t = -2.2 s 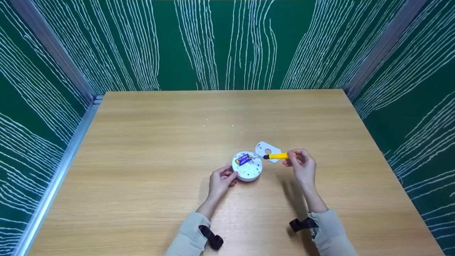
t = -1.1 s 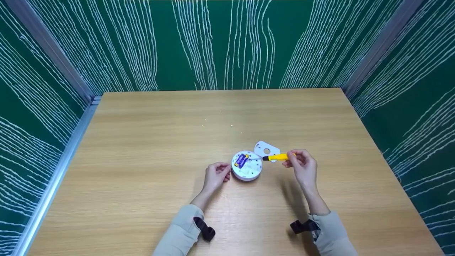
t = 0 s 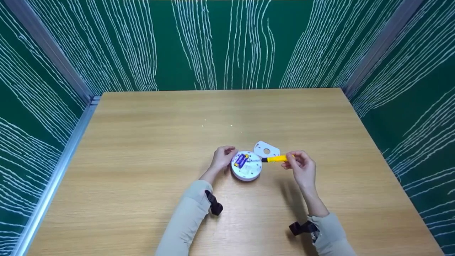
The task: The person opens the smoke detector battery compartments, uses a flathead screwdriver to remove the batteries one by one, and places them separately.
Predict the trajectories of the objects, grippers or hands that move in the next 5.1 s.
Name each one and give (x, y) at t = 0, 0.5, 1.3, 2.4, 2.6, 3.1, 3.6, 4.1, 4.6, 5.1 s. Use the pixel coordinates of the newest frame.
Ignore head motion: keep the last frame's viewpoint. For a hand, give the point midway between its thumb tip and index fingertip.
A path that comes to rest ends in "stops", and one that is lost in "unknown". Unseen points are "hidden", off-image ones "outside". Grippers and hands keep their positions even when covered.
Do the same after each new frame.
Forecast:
purple and yellow battery: (239, 160) (239, 160) (238, 163) (243, 168) stops
left hand: (245, 147) (249, 148) (244, 155) (245, 166) (245, 168) (244, 170) (241, 160) stops

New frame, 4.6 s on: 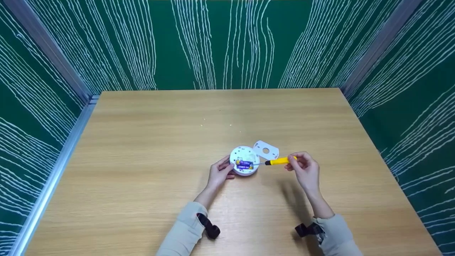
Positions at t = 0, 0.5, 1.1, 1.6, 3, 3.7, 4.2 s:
right hand: (299, 155) (297, 153) (289, 152) (285, 151) (283, 151) (289, 151) (295, 151)

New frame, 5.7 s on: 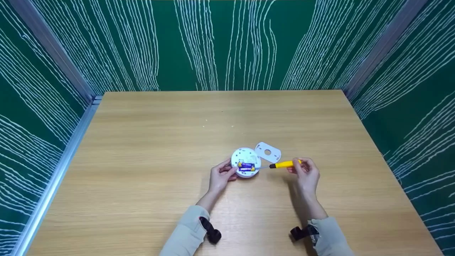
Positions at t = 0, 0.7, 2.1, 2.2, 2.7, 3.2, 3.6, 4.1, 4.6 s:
yellow-handled screwdriver: (281, 165) (280, 164) (293, 161) (295, 159) (304, 150) (309, 146) (311, 145) (305, 147) (303, 150)
right hand: (303, 158) (303, 158) (317, 157) (320, 156) (328, 148) (332, 145) (333, 145) (326, 150) (322, 154)

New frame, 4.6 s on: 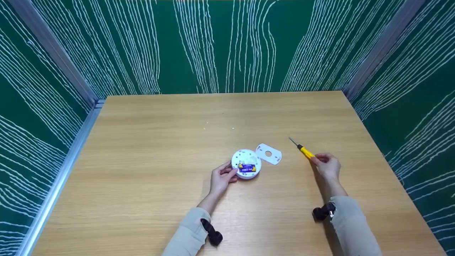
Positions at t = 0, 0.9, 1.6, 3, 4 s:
right hand: (323, 155) (323, 156) (318, 155) (282, 163) (267, 166)

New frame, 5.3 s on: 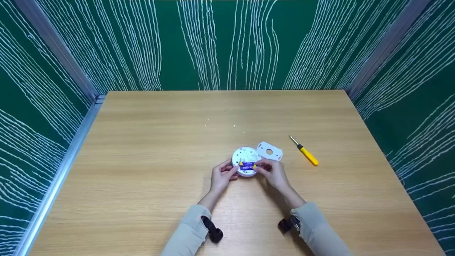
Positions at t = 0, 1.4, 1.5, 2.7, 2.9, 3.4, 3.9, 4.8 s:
purple and yellow battery: (249, 168) (251, 167) (253, 168) (273, 163) stops
right hand: (263, 166) (267, 165) (268, 165) (289, 161) (289, 161) (287, 163) (287, 165) (281, 162)

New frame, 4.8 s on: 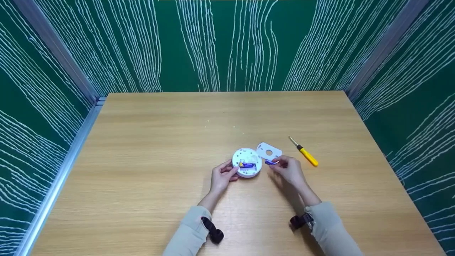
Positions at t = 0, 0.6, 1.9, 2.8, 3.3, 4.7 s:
purple and yellow battery: (247, 165) (247, 165) (246, 164) (248, 163) (256, 163) (272, 169)
right hand: (281, 163) (269, 161) (254, 163) (255, 163) (264, 164) (281, 169)

